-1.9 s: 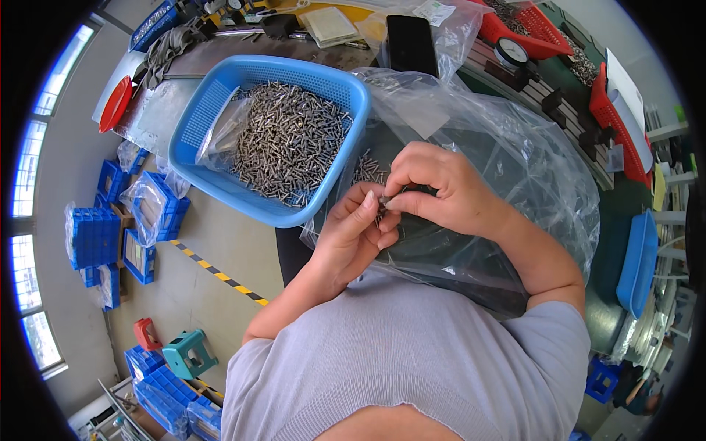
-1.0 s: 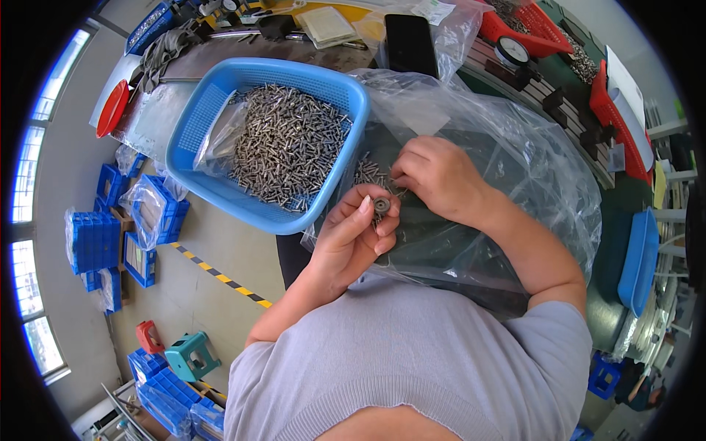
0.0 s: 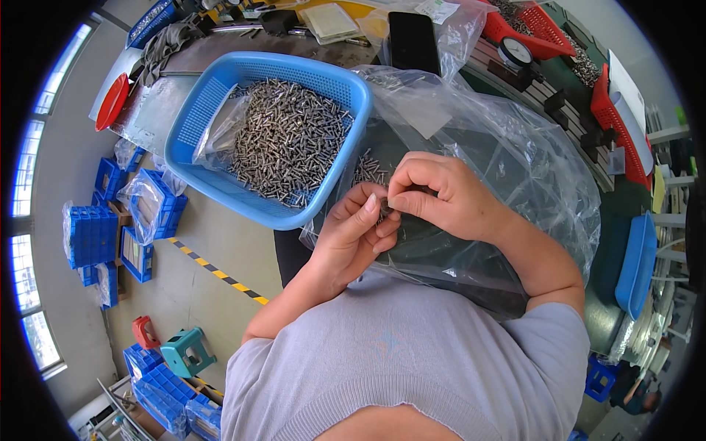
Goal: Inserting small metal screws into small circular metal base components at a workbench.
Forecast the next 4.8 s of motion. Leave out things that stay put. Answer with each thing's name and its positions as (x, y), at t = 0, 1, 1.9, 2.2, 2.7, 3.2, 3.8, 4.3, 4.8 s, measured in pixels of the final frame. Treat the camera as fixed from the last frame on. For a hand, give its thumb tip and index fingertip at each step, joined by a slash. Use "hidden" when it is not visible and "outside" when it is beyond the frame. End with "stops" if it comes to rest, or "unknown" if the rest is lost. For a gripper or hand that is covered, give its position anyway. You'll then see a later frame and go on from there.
left hand: (371, 196)/(386, 195) (366, 194)/(386, 195) (358, 194)/(379, 192) (368, 196)/(386, 194) (368, 196)/(385, 196) (370, 194)/(389, 198) (362, 195)/(382, 194) stops

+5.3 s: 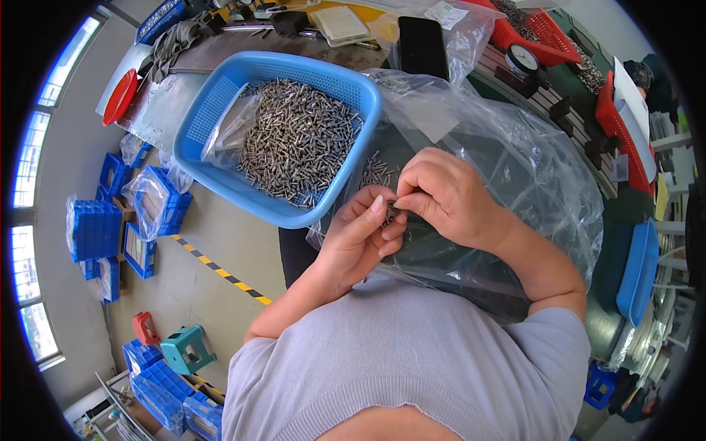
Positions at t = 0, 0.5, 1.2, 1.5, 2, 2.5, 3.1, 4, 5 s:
small metal screw: (393, 204) (393, 203) (393, 202) (405, 170) hidden hidden hidden hidden hidden
right hand: (401, 203)/(413, 190) (399, 210)/(402, 196) (405, 205)/(404, 193) (417, 177)/(413, 166) (420, 180)/(419, 170) (405, 202)/(409, 199) (404, 206)/(409, 199) (408, 214)/(412, 204) (403, 210)/(397, 198)

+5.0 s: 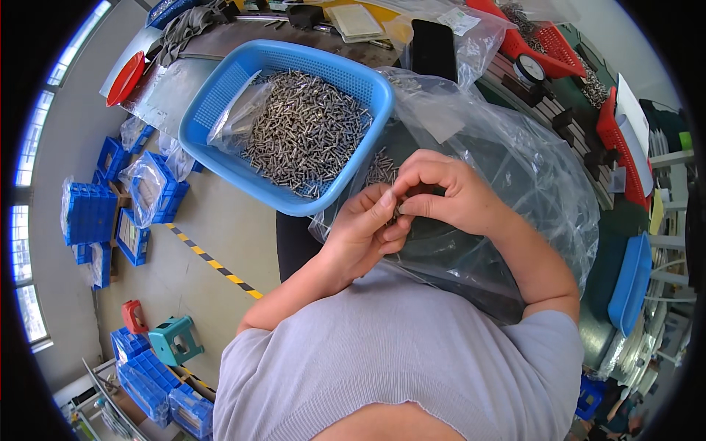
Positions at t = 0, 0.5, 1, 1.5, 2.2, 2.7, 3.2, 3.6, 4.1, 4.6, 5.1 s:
small round metal base: (398, 207) (398, 204) (414, 234) (403, 224) (396, 216) (397, 213) (397, 210) (398, 208) (399, 207) (396, 201) (396, 201)
small metal screw: hidden hidden hidden hidden hidden hidden (418, 183) (416, 183) (401, 203) (398, 197) hidden
left hand: (387, 189)/(400, 204) (385, 190)/(401, 193) (408, 223)/(416, 224) (393, 216)/(405, 217) (382, 210)/(397, 206) unknown
right hand: (408, 206)/(402, 194) (415, 201)/(411, 192) (406, 181)/(392, 170) (421, 190)/(416, 176) (425, 180)/(420, 168) (424, 188)/(422, 176) (432, 188)/(430, 177) (427, 181)/(431, 175) (410, 202)/(415, 198) (407, 204)/(412, 190) (432, 168)/(431, 158)

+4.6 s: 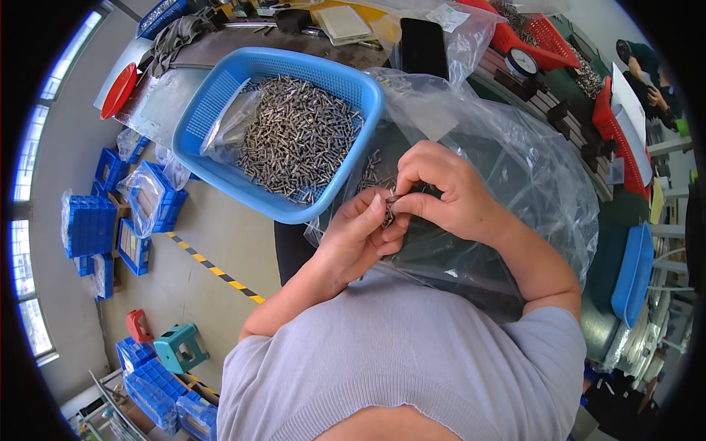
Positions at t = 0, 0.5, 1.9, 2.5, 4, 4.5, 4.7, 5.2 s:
right hand: (402, 207)/(407, 192) (426, 168)/(426, 158) (403, 208)/(405, 196) (420, 176)/(418, 169) (404, 211)/(402, 200) (407, 205)/(410, 194) (417, 185)/(414, 176) (413, 186)/(407, 175)

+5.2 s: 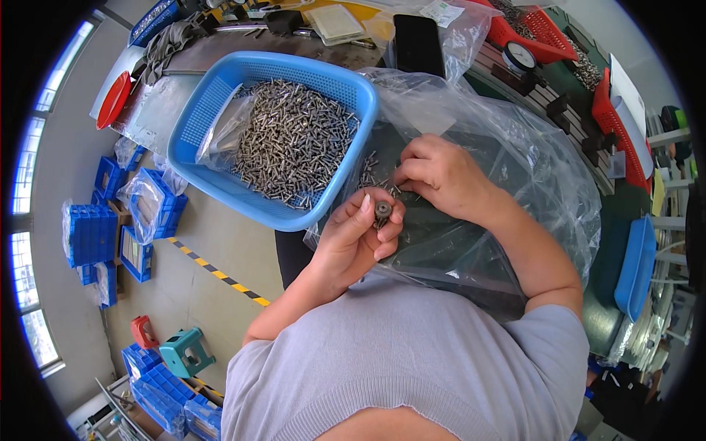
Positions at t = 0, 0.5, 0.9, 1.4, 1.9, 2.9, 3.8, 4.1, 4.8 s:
left hand: (365, 196)/(388, 200) (373, 197)/(391, 201) (374, 198)/(391, 201) (375, 199)/(392, 206) (375, 197)/(395, 197) (374, 197)/(391, 199) (366, 198)/(388, 197) (352, 203)/(377, 200) (369, 201)/(386, 201)
right hand: (411, 187)/(404, 176) (401, 195)/(408, 194) (396, 203)/(402, 199) (392, 215)/(396, 200) (402, 205)/(405, 197) (400, 201)/(404, 198) (401, 201)/(402, 193) (406, 192)/(402, 183) (405, 200)/(409, 198)

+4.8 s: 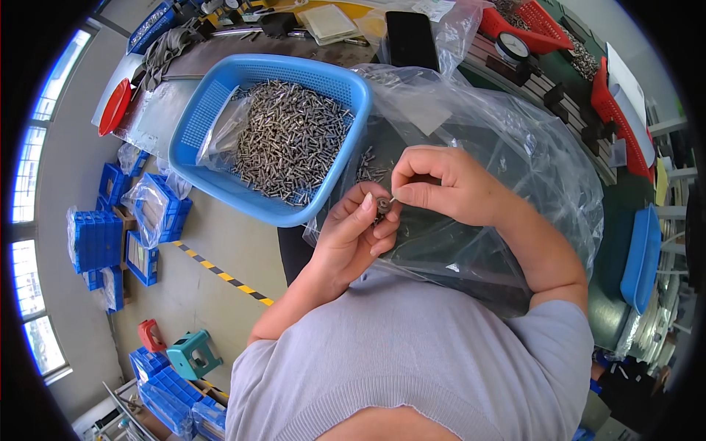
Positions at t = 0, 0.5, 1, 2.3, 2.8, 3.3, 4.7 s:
small round metal base: (383, 205) (384, 210) (381, 205) (378, 202) (381, 204) (384, 205) (398, 222)
right hand: (402, 193)/(406, 190) (396, 210)/(395, 195) (401, 196)/(400, 186) (404, 186)/(408, 180) (392, 190)/(395, 186) (391, 198)/(395, 190) (398, 179)/(390, 169)

